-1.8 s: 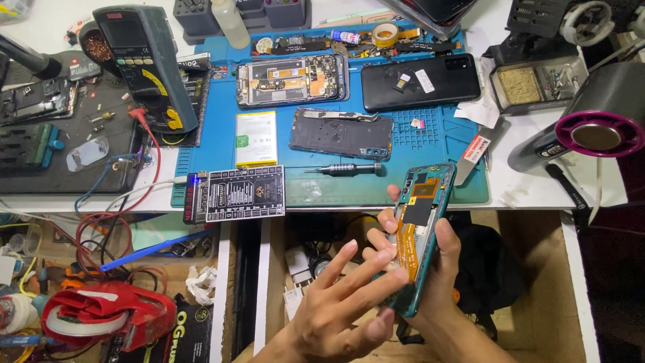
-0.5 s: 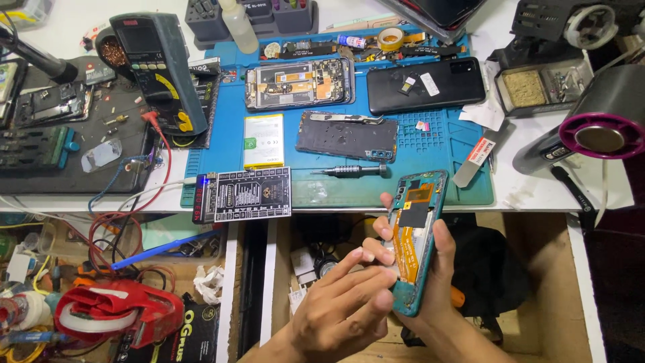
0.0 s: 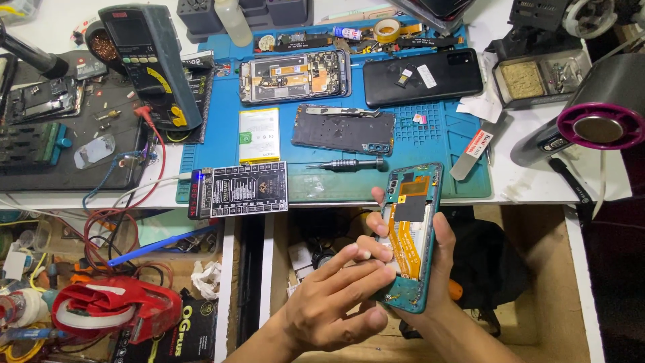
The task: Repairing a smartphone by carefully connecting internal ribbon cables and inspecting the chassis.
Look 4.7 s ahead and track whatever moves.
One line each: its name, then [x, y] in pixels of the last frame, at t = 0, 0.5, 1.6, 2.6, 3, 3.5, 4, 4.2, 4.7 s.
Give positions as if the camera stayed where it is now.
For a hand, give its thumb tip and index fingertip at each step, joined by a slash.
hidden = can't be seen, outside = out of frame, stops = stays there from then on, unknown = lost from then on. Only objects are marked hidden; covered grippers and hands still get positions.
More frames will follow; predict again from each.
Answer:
teal smartphone with open back: [410, 237] [404, 241] [394, 249] [374, 257] [328, 259] [338, 286] [388, 256] [386, 260] [412, 245]
left hand: [377, 319]/[388, 312] [373, 318]/[384, 288] [385, 357]/[381, 296] [319, 308]/[364, 306] [286, 271]/[309, 231] [315, 242]/[351, 216] [365, 252]/[401, 170] [353, 277]/[375, 173] [366, 296]/[372, 188]
right hand: [442, 216]/[376, 194] [435, 216]/[365, 200] [415, 216]/[343, 217] [388, 219]/[335, 287] [387, 236]/[342, 333] [349, 256]/[370, 186] [413, 216]/[442, 165] [411, 216]/[437, 163] [438, 212]/[454, 160]

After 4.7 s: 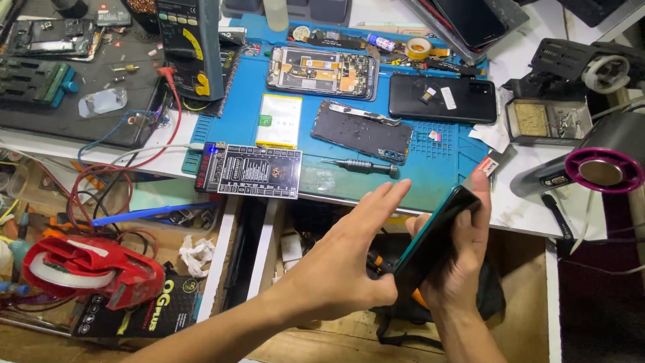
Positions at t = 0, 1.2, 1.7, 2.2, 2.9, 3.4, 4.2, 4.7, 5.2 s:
teal smartphone with open back: [435, 242] [444, 249] [449, 244] [448, 247] [475, 289] [466, 287] [454, 273] [466, 267] [466, 267]
left hand: [391, 282]/[409, 183] [392, 309]/[378, 220] [397, 283]/[380, 197] [391, 288]/[392, 201] [403, 328]/[393, 294] [403, 321]/[401, 293] [382, 318]/[370, 273] [387, 326]/[379, 290] [402, 331]/[413, 311]
right hand: [464, 215]/[478, 173] [490, 219]/[488, 185] [484, 218]/[481, 185] [485, 219]/[484, 188] [563, 278]/[496, 246] [559, 274]/[486, 250] [544, 248]/[479, 234] [510, 233]/[480, 229] [475, 227]/[468, 221]

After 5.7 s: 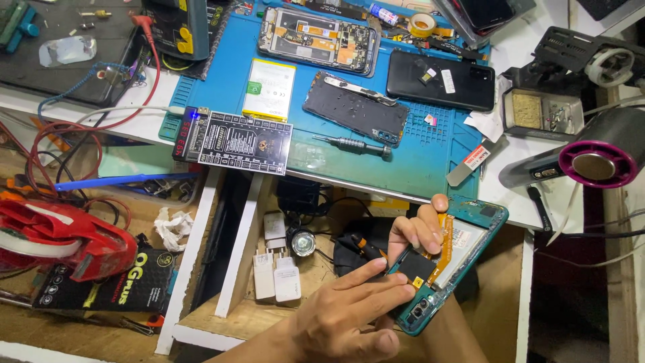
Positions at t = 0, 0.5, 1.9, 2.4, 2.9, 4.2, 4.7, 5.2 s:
teal smartphone with open back: [446, 263] [454, 269] [458, 271] [413, 242] [353, 283] [360, 219] [358, 237] [357, 230]
left hand: [392, 342]/[407, 320] outside/[421, 305] [417, 353]/[396, 264] [359, 269]/[351, 186] [293, 212]/[404, 214] [358, 210]/[395, 254] [354, 186]/[361, 192] [344, 246]/[357, 185]
right hand: [449, 217]/[443, 212] [449, 216]/[447, 212] [468, 213]/[458, 217] [484, 218]/[436, 166] [392, 217]/[307, 248] unknown

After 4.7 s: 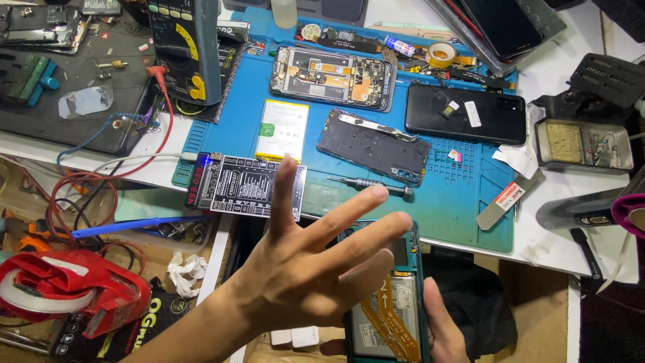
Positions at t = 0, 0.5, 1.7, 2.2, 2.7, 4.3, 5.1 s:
teal smartphone with open back: [385, 299] [385, 296] [380, 290] [412, 283] [420, 278] [412, 278] [413, 282]
left hand: [382, 260]/[390, 264] [373, 335]/[385, 252] [366, 283]/[386, 251] [350, 269]/[368, 250] [377, 308]/[379, 257] [367, 294]/[381, 264] [368, 305]/[381, 292]
right hand: [430, 279]/[363, 263] [428, 278]/[370, 262] [403, 263]/[346, 236] [441, 261]/[434, 238] [457, 262]/[463, 237] unknown

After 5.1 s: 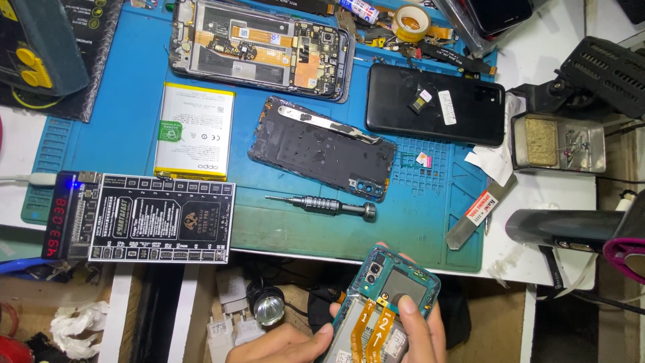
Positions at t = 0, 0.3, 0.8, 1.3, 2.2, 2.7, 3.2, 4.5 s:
teal smartphone with open back: [379, 325] [377, 329] [378, 330] [378, 332] [381, 359] [371, 357] [379, 362] [403, 362]
right hand: [393, 290]/[386, 247] [401, 301]/[390, 260] [421, 307]/[394, 260] [412, 332]/[393, 259] [427, 359]/[403, 274] [429, 335]/[381, 268] [440, 326]/[374, 274] [452, 356]/[351, 312]

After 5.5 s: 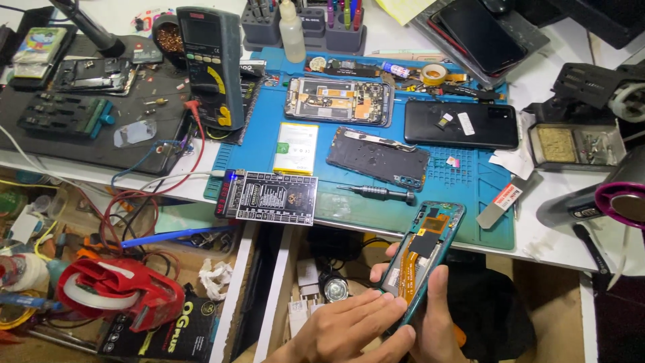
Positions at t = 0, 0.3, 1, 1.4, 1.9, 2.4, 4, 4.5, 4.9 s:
teal smartphone with open back: [417, 265] [415, 261] [381, 272] [375, 288] [375, 292] [406, 294] [420, 280] [418, 273] [417, 272]
left hand: [400, 330]/[405, 331] [382, 330]/[382, 322] [375, 269]/[392, 187] [372, 257]/[417, 225] [374, 258]/[414, 227] [428, 346]/[445, 266] [423, 342]/[352, 241] [419, 333]/[359, 228] [414, 333]/[353, 229]
right hand: [445, 270]/[392, 256] [411, 281]/[402, 245] [352, 309]/[406, 228] [348, 314]/[398, 227] [347, 316]/[398, 227] [424, 263]/[399, 248] unknown

